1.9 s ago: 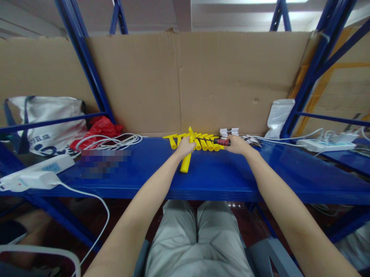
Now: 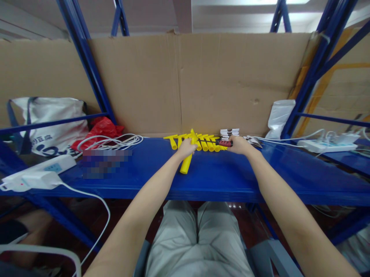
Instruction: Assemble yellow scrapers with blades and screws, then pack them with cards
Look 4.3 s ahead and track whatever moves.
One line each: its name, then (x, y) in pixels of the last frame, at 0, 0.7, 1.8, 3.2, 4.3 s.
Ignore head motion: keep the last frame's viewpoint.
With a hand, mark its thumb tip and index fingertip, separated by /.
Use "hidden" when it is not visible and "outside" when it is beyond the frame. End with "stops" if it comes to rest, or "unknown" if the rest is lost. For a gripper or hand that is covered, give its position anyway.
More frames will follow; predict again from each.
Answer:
red and black screwdriver: (223, 143) (223, 145) (222, 144) (222, 144) (213, 154)
right hand: (227, 148)/(228, 144) (225, 151)/(227, 146) (225, 150)/(226, 145) (225, 149)/(226, 149) (218, 159)/(220, 157)

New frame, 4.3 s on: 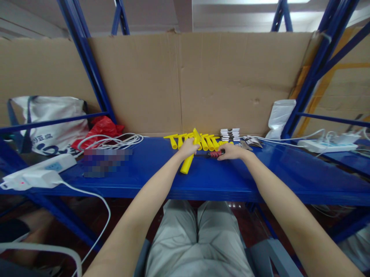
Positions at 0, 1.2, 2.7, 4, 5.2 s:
yellow T-shaped scraper: (190, 154) (194, 156) (195, 155) (237, 150) (193, 140)
left hand: (197, 147)/(199, 146) (203, 151)/(205, 150) (203, 148)/(205, 146) (243, 144)/(245, 142) (199, 132)/(200, 129)
right hand: (218, 158)/(220, 156) (218, 141)/(215, 142) (242, 145)/(241, 144) (259, 137)/(255, 136) (240, 150)/(233, 149)

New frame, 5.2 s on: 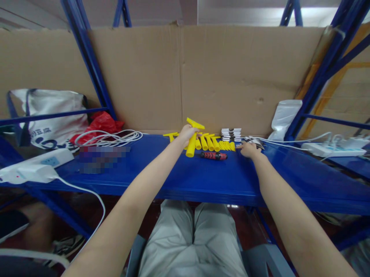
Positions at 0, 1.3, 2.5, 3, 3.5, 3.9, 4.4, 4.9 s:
yellow T-shaped scraper: (193, 139) (187, 149) (190, 153) (187, 152) stops
red and black screwdriver: (210, 155) (218, 143) (223, 134) (221, 138) stops
left hand: (199, 131)/(201, 127) (193, 143)/(190, 133) (198, 145)/(196, 137) (195, 144)/(194, 135) stops
right hand: (241, 151)/(234, 149) (228, 142)/(222, 138) (231, 137)/(229, 131) (228, 142)/(229, 137) (228, 144)/(228, 138) stops

